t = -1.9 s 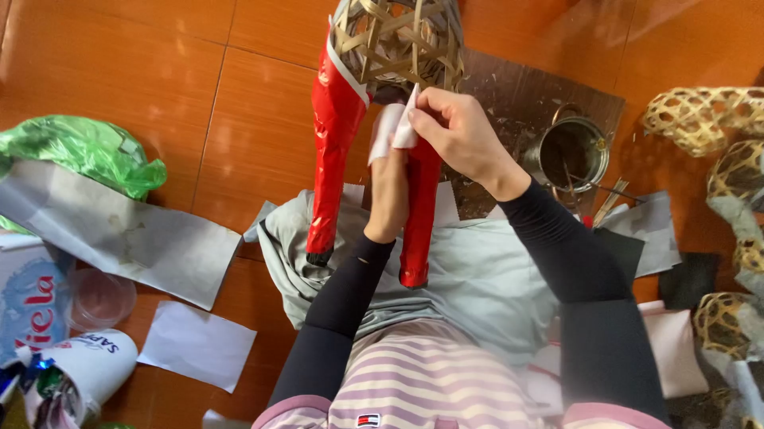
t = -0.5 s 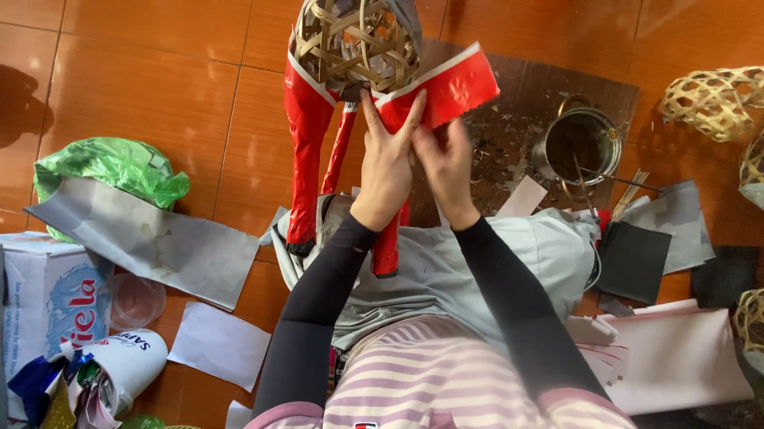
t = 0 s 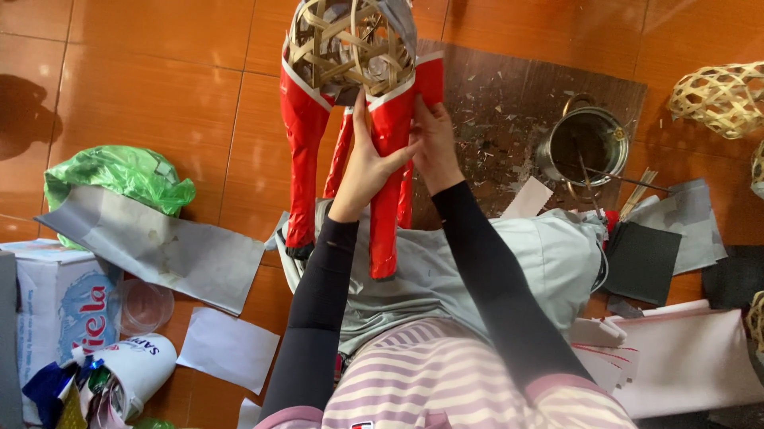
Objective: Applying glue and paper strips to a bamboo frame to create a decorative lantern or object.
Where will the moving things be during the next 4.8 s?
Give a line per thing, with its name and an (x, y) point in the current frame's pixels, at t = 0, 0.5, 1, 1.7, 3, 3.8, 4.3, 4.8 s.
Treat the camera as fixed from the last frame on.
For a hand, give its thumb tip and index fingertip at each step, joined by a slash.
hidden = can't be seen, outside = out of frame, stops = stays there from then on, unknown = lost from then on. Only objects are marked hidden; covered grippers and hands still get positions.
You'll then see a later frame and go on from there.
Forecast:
bamboo horse frame with red legs: (352, 86) (352, 87) (351, 90) (348, 88) (360, 76) (334, 40) stops
red paper strip with white edge: (408, 95) (397, 114) (396, 117) (389, 113) (399, 95) hidden hidden hidden
red paper strip with white back: (453, 201) (453, 201) (453, 201) (453, 201) (453, 201) (453, 201) (453, 201) (472, 189)
left hand: (416, 145)/(362, 87) (413, 153)/(362, 92) (413, 157)/(364, 97) (418, 156)/(351, 107) (287, 136)/(276, 105) (452, 307)/(455, 291) (454, 243)/(442, 247) (458, 250)/(460, 249)
right hand: (422, 96)/(420, 93) (429, 84)/(424, 85) (423, 65)/(395, 59) (362, 109)/(418, 27) (384, 238)/(406, 167) (491, 201)/(492, 189) (481, 217)/(483, 218) (472, 199)/(477, 195)

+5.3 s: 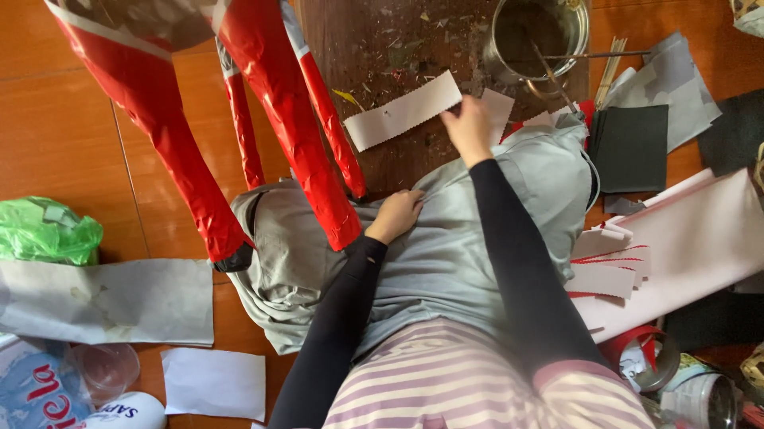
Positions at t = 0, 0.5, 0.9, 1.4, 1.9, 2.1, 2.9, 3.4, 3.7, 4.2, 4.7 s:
red paper strip with white back: (402, 111) (400, 103) (403, 96) (413, 105) (391, 114) (390, 124) (390, 118) (390, 120) (392, 119) (391, 120) (389, 124)
red paper strip with white back: hidden (473, 104) (472, 105) (420, 84) hidden hidden hidden hidden hidden hidden hidden
bunch of red and white paper scraps: (549, 119) (549, 119) (549, 119) (549, 119) (549, 119) (549, 119) (544, 125) (575, 100) (598, 72) (592, 51) (592, 51)
left hand: (423, 206)/(425, 198) (384, 141)/(376, 112) (381, 133)/(373, 126) (402, 143)/(397, 119) (393, 155)/(384, 127) (387, 154)/(381, 131) (389, 153)/(373, 129) (390, 153)/(373, 129) (390, 153)/(373, 129) (388, 152)/(373, 130) (383, 150)/(368, 134)
right hand: (443, 113)/(460, 99) (451, 122)/(467, 90) (457, 124)/(488, 108) (431, 114)/(427, 97) (434, 102)/(440, 88) (522, 121)/(517, 121) (552, 135)/(561, 112) (568, 114)/(570, 106) (599, 69)/(634, 64) (573, 144)/(553, 161) (578, 187)/(576, 190)

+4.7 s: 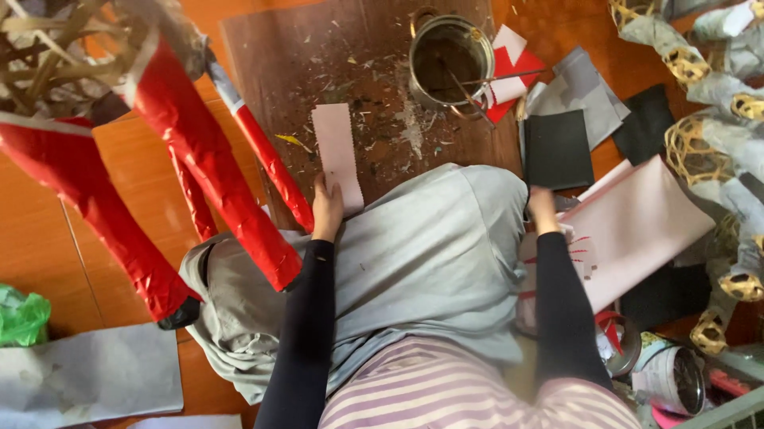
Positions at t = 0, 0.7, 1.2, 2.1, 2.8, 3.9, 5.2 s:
red paper strip with white back: (338, 157) (334, 153) (324, 155) (304, 146) (324, 141) (338, 161) (326, 243)
thin glue brush: (466, 93) (434, 99) (424, 92) (349, 175) (391, 191) (462, 96) (462, 96)
left hand: (336, 183)/(320, 169) (339, 186)/(327, 173) (337, 188)/(335, 177) (324, 180)/(331, 188) (333, 173)/(345, 169) (337, 188)/(348, 183) (377, 224)/(336, 188)
right hand: (526, 188)/(526, 190) (447, 139)/(446, 121) (434, 129)/(421, 135) (376, 196)/(358, 184) (417, 222)/(408, 206) (388, 133)/(385, 121) (364, 229)/(357, 230)

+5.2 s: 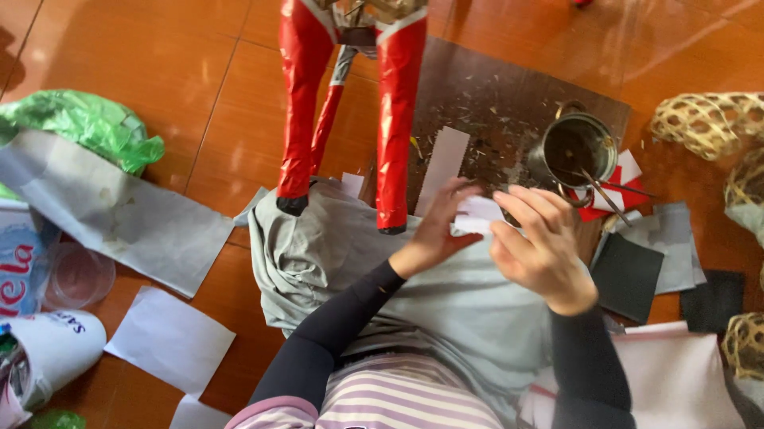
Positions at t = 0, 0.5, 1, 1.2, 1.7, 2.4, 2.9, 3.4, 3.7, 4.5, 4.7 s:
bamboo horse frame with red legs: (356, 24) (356, 24) (356, 24) (356, 24) (352, 12) (341, 2) (337, 6) (350, 9) stops
red paper strip with white back: (480, 216) (470, 211) outside (334, 1) (344, 16) (338, 10) (335, 19) (348, 17) stops
red paper strip with white back: (443, 164) (443, 164) (443, 164) (443, 164) (443, 164) (443, 164) (443, 164) (439, 150) (431, 150) (441, 154) (440, 152)
thin glue brush: (603, 197) (603, 197) (603, 197) (603, 197) (603, 197) (603, 197) (603, 197) (603, 197) (603, 197) (603, 197) (592, 166)
left hand: (481, 235)/(474, 186) (366, 268)/(362, 252) outside/(270, 2) outside/(267, 8) (269, 10)/(282, 22) (263, 1)/outside (266, 7)/(299, 7) (168, 48)/(193, 34) (436, 270)/(454, 256) (432, 181)/(436, 183) (432, 179)/(438, 177)
right hand: (502, 226)/(499, 222) (556, 168)/(548, 133) (446, 21)/(437, 25) (438, 24)/(425, 23) (429, 34)/(417, 34) (428, 44)/(443, 11) (413, 43)/(412, 13) (419, 168)/(422, 155) (426, 181)/(427, 178) (499, 179)/(505, 175) (603, 186)/(606, 168)

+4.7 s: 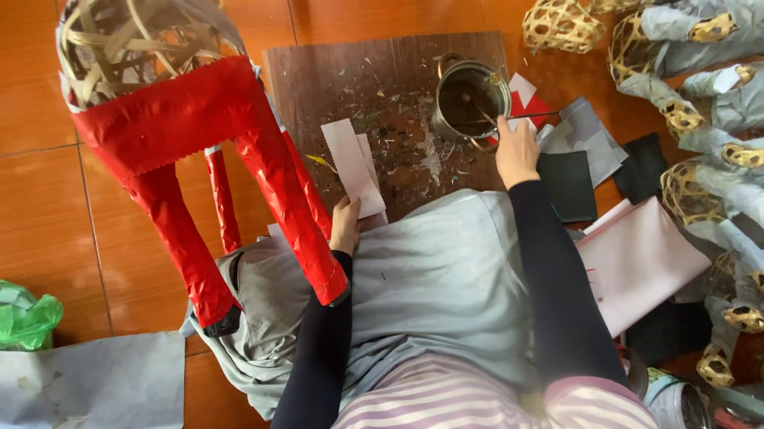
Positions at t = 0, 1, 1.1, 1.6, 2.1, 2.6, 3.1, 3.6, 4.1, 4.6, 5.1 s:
red paper strip with white back: (352, 167) (346, 172) (346, 171) (342, 164) (347, 165) (349, 168) (353, 174) (359, 196) (370, 217) (289, 221) (103, 85)
thin glue brush: (489, 119) (350, 156) (343, 158) (373, 197) (404, 223) (340, 148) (443, 109) (470, 126) stops
left hand: (358, 197)/(362, 191) (353, 200)/(361, 195) (355, 201)/(360, 196) (353, 198)/(359, 190) (350, 198)/(361, 192) (350, 204)/(356, 202) (352, 205)/(361, 200) (356, 211)/(369, 205) (368, 229)/(365, 221) (217, 278)/(203, 274) (17, 145)/outside
right hand: (507, 135)/(502, 116) (382, 181)/(368, 167) (374, 178)/(358, 165) (404, 222)/(391, 211) (434, 244)/(421, 230) (369, 178)/(358, 157) (455, 146)/(451, 126) (389, 223)/(377, 219) (387, 229)/(382, 203) (368, 168)/(367, 172) (210, 41)/(194, 29)

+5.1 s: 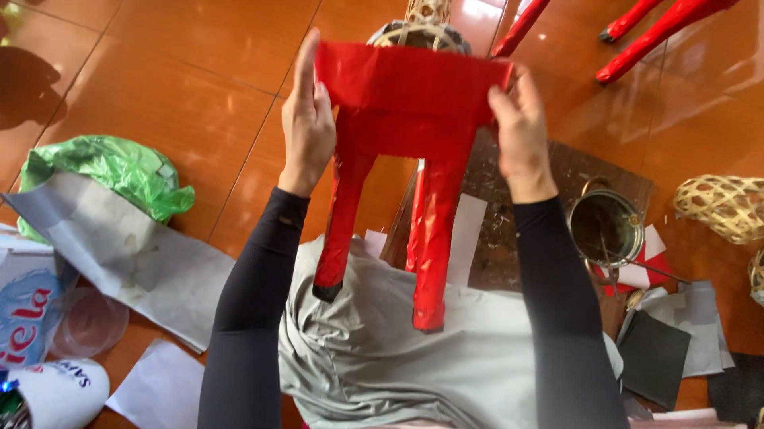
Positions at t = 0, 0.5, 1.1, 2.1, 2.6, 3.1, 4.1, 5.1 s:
red paper strip with white back: (467, 238) (467, 238) (467, 238) (467, 238) (467, 238) (487, 215) (474, 223) (470, 219)
thin glue brush: (606, 254) (606, 254) (606, 254) (606, 254) (606, 254) (606, 254) (592, 237) (480, 205)
left hand: (318, 85)/(303, 31) (330, 99)/(343, 60) (331, 87)/(341, 68) (326, 104)/(339, 86) (303, 185)/(310, 198) (464, 270)/(453, 242) (473, 258)/(465, 241) (465, 254)/(464, 248)
right hand: (491, 86)/(485, 73) (480, 105)/(479, 81) (477, 109)/(483, 81) (438, 141)/(466, 97) (459, 212)/(457, 197) (485, 243)/(486, 240) (575, 258)/(585, 254) (500, 233)/(493, 216)

